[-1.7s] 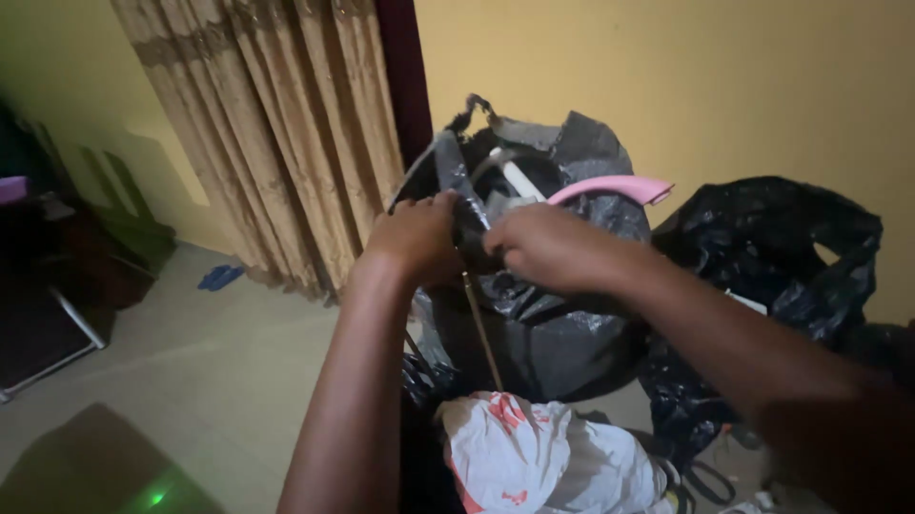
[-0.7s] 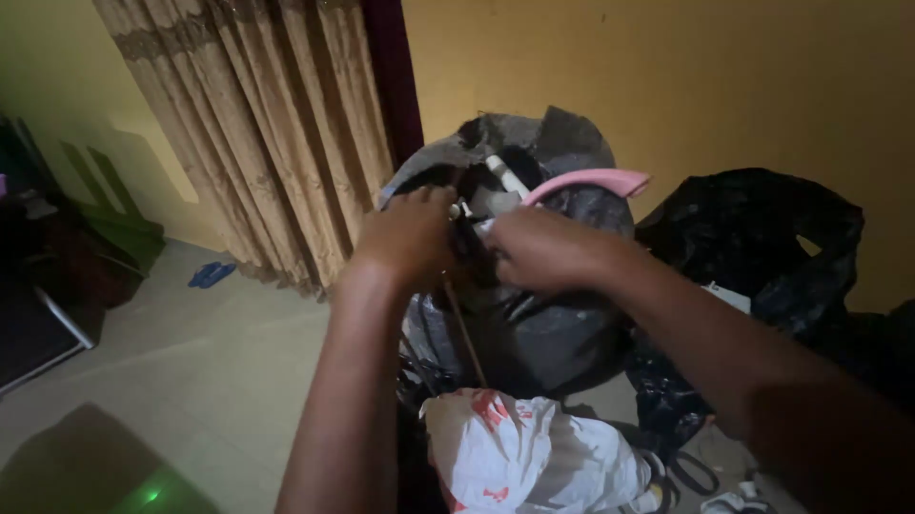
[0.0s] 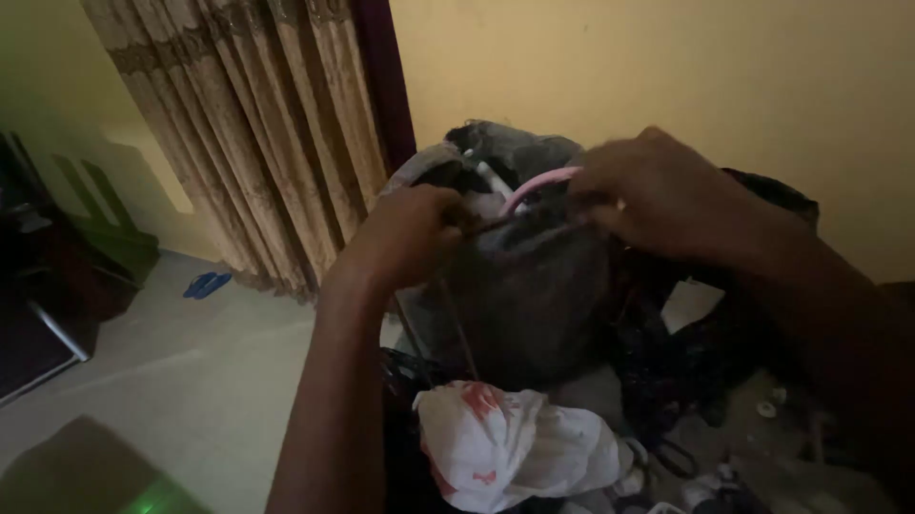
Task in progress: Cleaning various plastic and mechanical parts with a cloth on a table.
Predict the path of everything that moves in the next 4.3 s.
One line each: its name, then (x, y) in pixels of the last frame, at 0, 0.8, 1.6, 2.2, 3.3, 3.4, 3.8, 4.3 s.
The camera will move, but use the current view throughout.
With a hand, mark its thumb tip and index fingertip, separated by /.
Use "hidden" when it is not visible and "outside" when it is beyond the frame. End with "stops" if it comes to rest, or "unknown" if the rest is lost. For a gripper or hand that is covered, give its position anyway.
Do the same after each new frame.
grey cylindrical fitting with white end: hidden outside outside (871, 507) hidden hidden outside outside
large dark grey woven sack: (508, 286) hidden (689, 478) stops
right hand: (584, 236)/(574, 211) (764, 304)/(742, 265) outside outside outside outside outside outside

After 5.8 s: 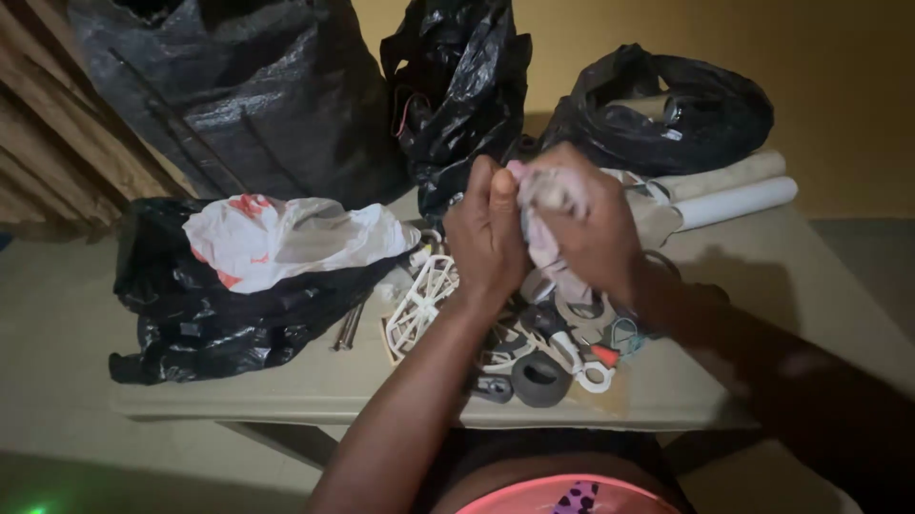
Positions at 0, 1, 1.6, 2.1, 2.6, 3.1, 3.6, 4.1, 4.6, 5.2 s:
grey cylindrical fitting with white end: hidden hidden (520, 201) (531, 219) (513, 210) (527, 226) (539, 241) (538, 232) (537, 223) (527, 214)
pink cloth: (552, 214) (586, 249) (610, 156) (566, 194) (601, 168) (521, 230) (557, 181) (506, 235) (591, 146) (511, 202)
left hand: (503, 177)/(505, 198) (523, 194)/(523, 197) (465, 166)/(493, 186) (511, 176)/(539, 191) (485, 158)/(517, 187) (512, 193)/(542, 200) (524, 189)/(558, 210) (507, 201)/(547, 198) (516, 173)/(561, 204) (501, 186)/(529, 175)
right hand: (534, 201)/(524, 176) (550, 190)/(530, 193) (587, 152)/(598, 115) (550, 181)/(544, 180) (629, 107)/(599, 100) (502, 259)/(508, 227) (547, 175)/(562, 143) (489, 262)/(486, 216) (570, 149)/(599, 113) (497, 242)/(500, 185)

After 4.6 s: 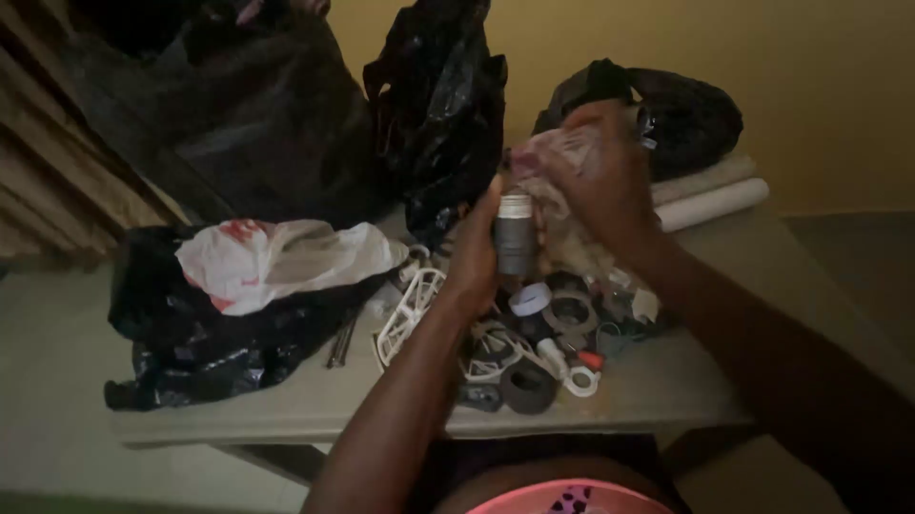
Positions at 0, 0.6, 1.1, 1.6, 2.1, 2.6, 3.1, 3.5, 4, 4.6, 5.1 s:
grey cylindrical fitting with white end: (515, 234) (505, 226) (498, 220) (497, 235) (488, 229) (479, 224) (477, 223) (480, 246) hidden hidden (476, 220)
pink cloth: (560, 160) (486, 216) (593, 126) (513, 184) (474, 251) (539, 184) (538, 176) (496, 214) (490, 224) (501, 212) (534, 189)
left hand: (493, 188)/(536, 215) (480, 200)/(506, 189) (463, 178)/(512, 193) (461, 181)/(510, 188) (449, 179)/(492, 191) (441, 181)/(479, 200) (434, 186)/(476, 190) (448, 177)/(493, 185) (455, 180)/(491, 183) (453, 177)/(489, 184) (434, 177)/(475, 186)
right hand: (542, 164)/(566, 129) (475, 254)/(474, 200) (579, 127)/(590, 84) (498, 198)/(500, 177) (466, 263)/(455, 245) (504, 196)/(514, 174) (516, 195)/(516, 169) (484, 235)/(477, 209) (479, 246)/(466, 225) (488, 235)/(483, 209) (503, 197)/(497, 186)

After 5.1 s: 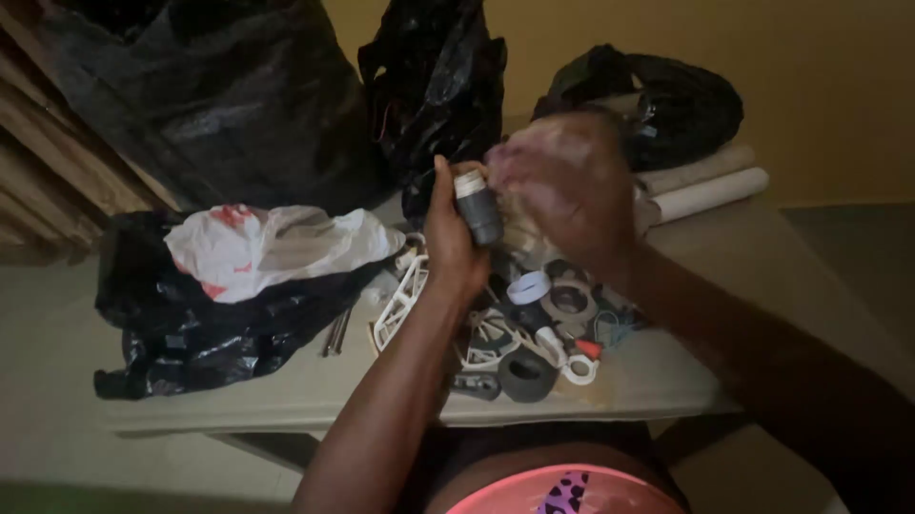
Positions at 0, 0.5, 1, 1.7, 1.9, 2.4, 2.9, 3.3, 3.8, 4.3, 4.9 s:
grey cylindrical fitting with white end: (478, 207) (482, 214) (489, 215) (501, 226) (496, 222) (482, 213) stops
pink cloth: (540, 174) (548, 156) (537, 162) (557, 145) (510, 205) (526, 189) (503, 220) (513, 200) (524, 186) (522, 192) (523, 195)
left hand: (436, 163)/(478, 172) (458, 171)/(480, 176) (464, 169)/(499, 175) (476, 176)/(511, 181) (471, 178)/(496, 179) (452, 167)/(484, 171) (462, 171)/(502, 178) (445, 164)/(480, 170) (428, 166)/(467, 170) (427, 166)/(465, 173) (446, 162)/(471, 175)
right hand: (507, 183)/(502, 171) (524, 178)/(518, 158) (518, 185)/(509, 168) (535, 164)/(528, 148) (489, 226)/(492, 209) (497, 203)/(493, 189) (486, 237)/(481, 221) (493, 222)/(490, 208) (506, 210)/(503, 195) (499, 218)/(498, 196) (507, 197)/(511, 171)

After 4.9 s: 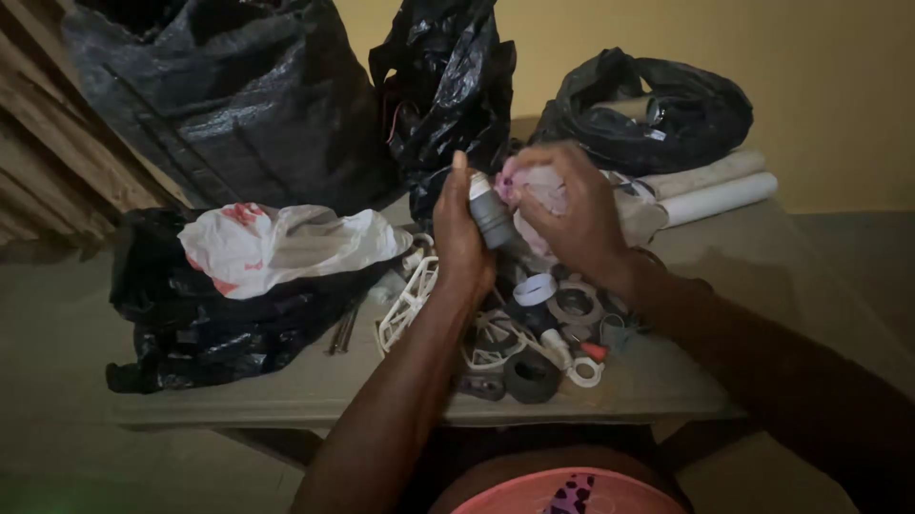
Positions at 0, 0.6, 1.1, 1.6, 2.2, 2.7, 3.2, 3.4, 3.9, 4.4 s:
grey cylindrical fitting with white end: (488, 210) (484, 212) (482, 214) (480, 214) (480, 218) (480, 215) (488, 220) (489, 222) (490, 227) (491, 232)
pink cloth: (532, 197) (528, 203) (534, 196) (529, 202) (521, 216) (524, 209) (532, 212) (502, 223) (503, 224) (504, 213)
left hand: (455, 163)/(480, 177) (456, 163)/(477, 176) (442, 167)/(476, 182) (435, 171)/(474, 184) (446, 170)/(469, 178) (447, 169)/(472, 186) (454, 171)/(479, 185) (454, 169)/(487, 183) (452, 175)/(499, 186) (471, 172)/(493, 174)
right hand: (515, 199)/(520, 172) (515, 198)/(510, 174) (521, 189)/(519, 174) (505, 207)/(504, 194) (498, 221)/(495, 204) (502, 217)/(498, 202) (510, 207)/(507, 194) (489, 240)/(482, 220) (490, 237)/(477, 216) (498, 219)/(491, 183)

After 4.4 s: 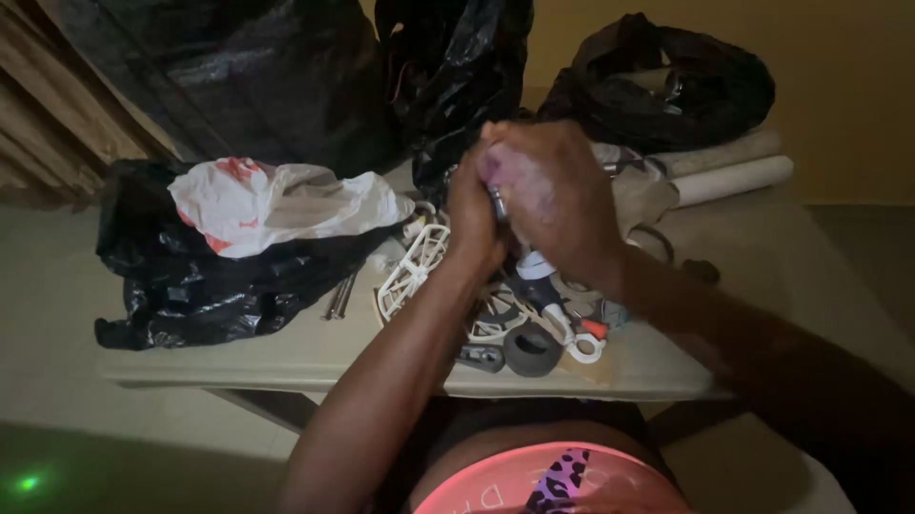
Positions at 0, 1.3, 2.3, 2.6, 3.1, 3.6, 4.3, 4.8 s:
grey cylindrical fitting with white end: (499, 201) (521, 148) (525, 154) (526, 156) (535, 167) hidden hidden (527, 175)
pink cloth: (518, 178) (595, 121) (546, 150) (594, 133) (577, 142) (533, 160) (521, 171) (590, 140)
left hand: (482, 135)/(505, 139) (494, 101)/(522, 110) (498, 106)/(549, 116) (510, 103)/(531, 119) (517, 110)/(549, 116) (497, 114)/(539, 130) (500, 129)/(523, 124) (521, 132)/(536, 135)
right hand: (510, 185)/(507, 145) (610, 107)/(598, 64) (525, 155)/(522, 137) (591, 102)/(589, 96) (557, 131)/(553, 113) (515, 174)/(508, 150) (508, 192)/(501, 149) (580, 114)/(579, 103)

